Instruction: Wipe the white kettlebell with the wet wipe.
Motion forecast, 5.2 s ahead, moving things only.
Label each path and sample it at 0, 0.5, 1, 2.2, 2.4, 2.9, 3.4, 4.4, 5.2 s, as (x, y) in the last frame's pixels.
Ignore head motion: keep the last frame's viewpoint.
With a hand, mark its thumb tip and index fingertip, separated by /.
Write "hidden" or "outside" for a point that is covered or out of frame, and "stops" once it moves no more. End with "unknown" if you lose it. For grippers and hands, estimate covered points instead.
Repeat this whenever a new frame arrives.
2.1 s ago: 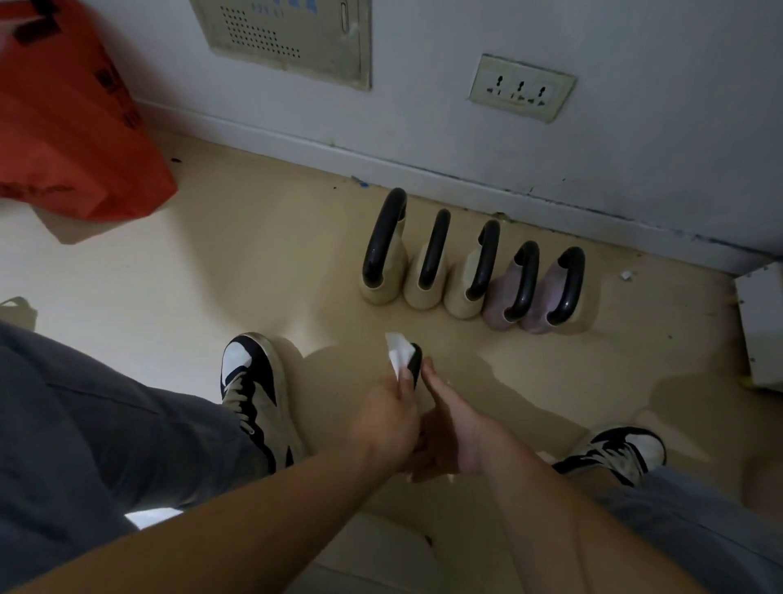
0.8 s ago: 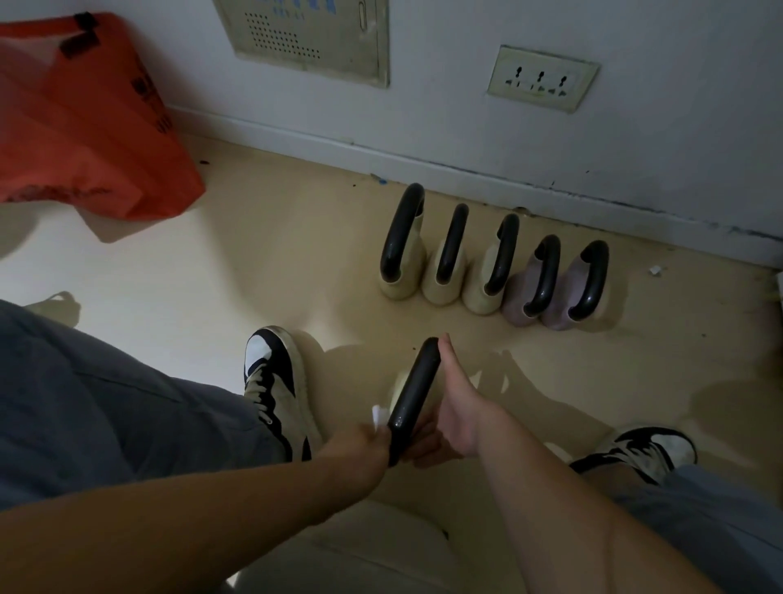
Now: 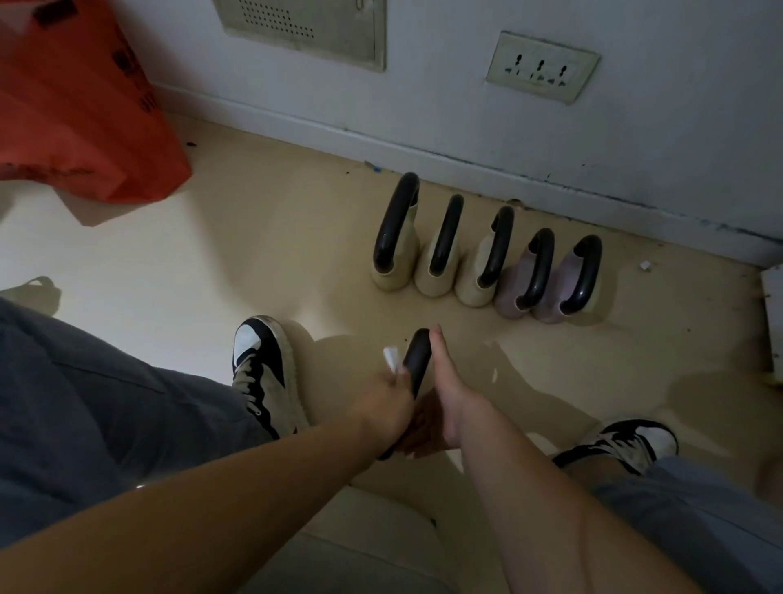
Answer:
white kettlebell with black handle: (412, 380) (417, 371) hidden (400, 393) (399, 395) (406, 393) (404, 402) (400, 388) (400, 397)
white wet wipe: (391, 359) (404, 356) (418, 333) (349, 380) (338, 387) (381, 387) (432, 315) (414, 396) (356, 384)
left hand: (397, 356)/(411, 394) (412, 363)/(411, 403) (430, 348)/(424, 338) (375, 460)/(369, 463) (350, 393)/(352, 419) (386, 378)/(401, 406) (434, 317)/(421, 336) (385, 492)/(384, 476) (362, 377)/(369, 417)
right hand: (420, 325)/(394, 421) (420, 321)/(397, 417) (424, 321)/(396, 354) (421, 334)/(407, 364) (415, 334)/(416, 359) (405, 341)/(395, 371) (444, 341)/(409, 355) (422, 358)/(411, 387) (398, 346)/(404, 371)

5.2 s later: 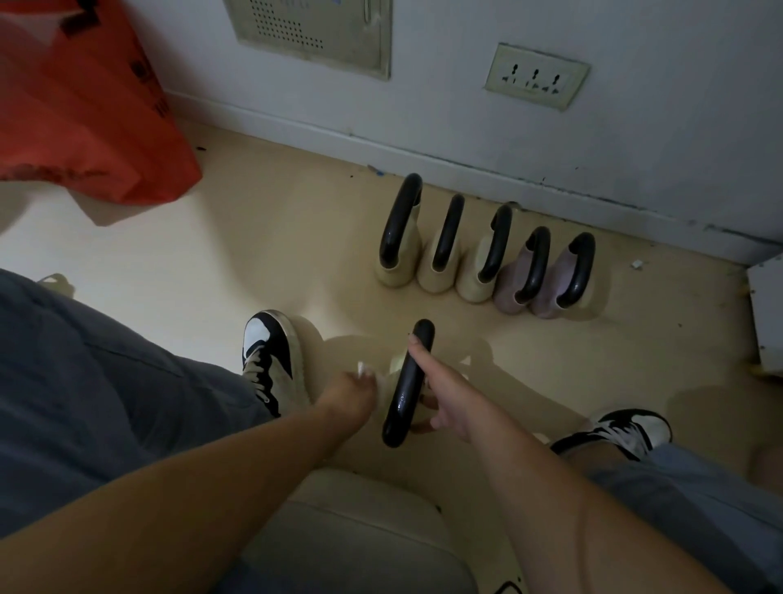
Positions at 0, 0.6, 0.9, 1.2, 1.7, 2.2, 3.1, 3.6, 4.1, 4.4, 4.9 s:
white kettlebell with black handle: (406, 383) (413, 378) (412, 380) (411, 382) (423, 350) (404, 439) (405, 375) (410, 377) (406, 414) (411, 375) (408, 404)
white wet wipe: (365, 370) (386, 375) (385, 385) (387, 355) (415, 330) (398, 316) (420, 400) (399, 393) (422, 309) (399, 386) (449, 343)
left hand: (370, 363)/(377, 402) (389, 363)/(411, 391) (393, 373)/(417, 399) (401, 340)/(417, 370) (434, 344)/(422, 318) (455, 351)/(451, 347) (415, 479)/(385, 471) (393, 382)/(402, 396) (417, 310)/(419, 325) (402, 388)/(406, 405) (444, 340)/(433, 345)
right hand: (406, 332)/(409, 361) (406, 332)/(404, 364) (403, 335)/(404, 367) (405, 333)/(401, 366) (430, 327)/(411, 361) (443, 360)/(425, 370) (425, 331)/(411, 369) (413, 322)/(403, 367) (415, 344)/(401, 369) (416, 323)/(404, 360) (446, 335)/(417, 368)

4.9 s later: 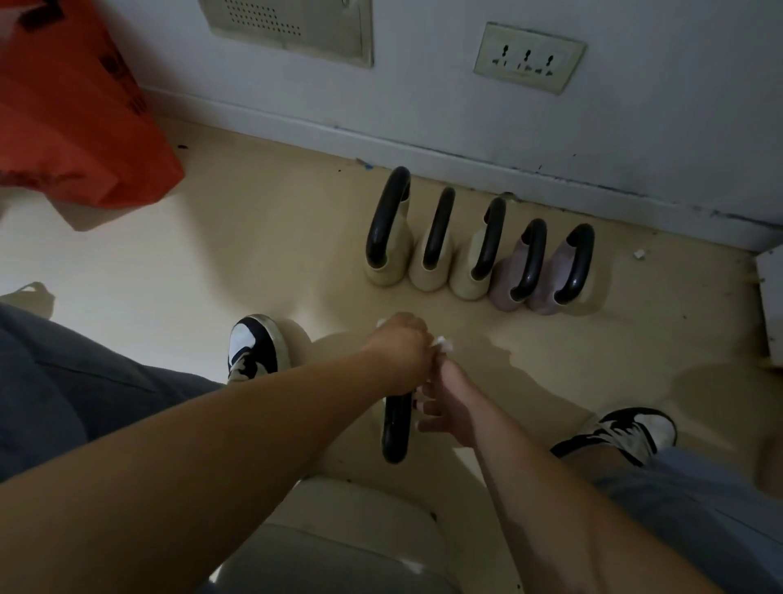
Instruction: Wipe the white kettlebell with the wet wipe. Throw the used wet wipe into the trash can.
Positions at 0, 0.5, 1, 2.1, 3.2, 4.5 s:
white kettlebell with black handle: (398, 410) (393, 351) (393, 391) (397, 387) (317, 274) (331, 184)
white wet wipe: (439, 345) (405, 337) (392, 477) (377, 345) (312, 252) (377, 118)
left hand: (433, 343)/(423, 347) (403, 422)/(408, 405) (395, 472)/(381, 464) (389, 341)/(421, 369) (319, 254)/(343, 274) (377, 75)/(381, 99)
right hand: (436, 336)/(406, 371) (451, 343)/(417, 372) (429, 350)/(409, 380) (426, 345)/(401, 371) (340, 266)/(330, 267) (388, 79)/(367, 106)

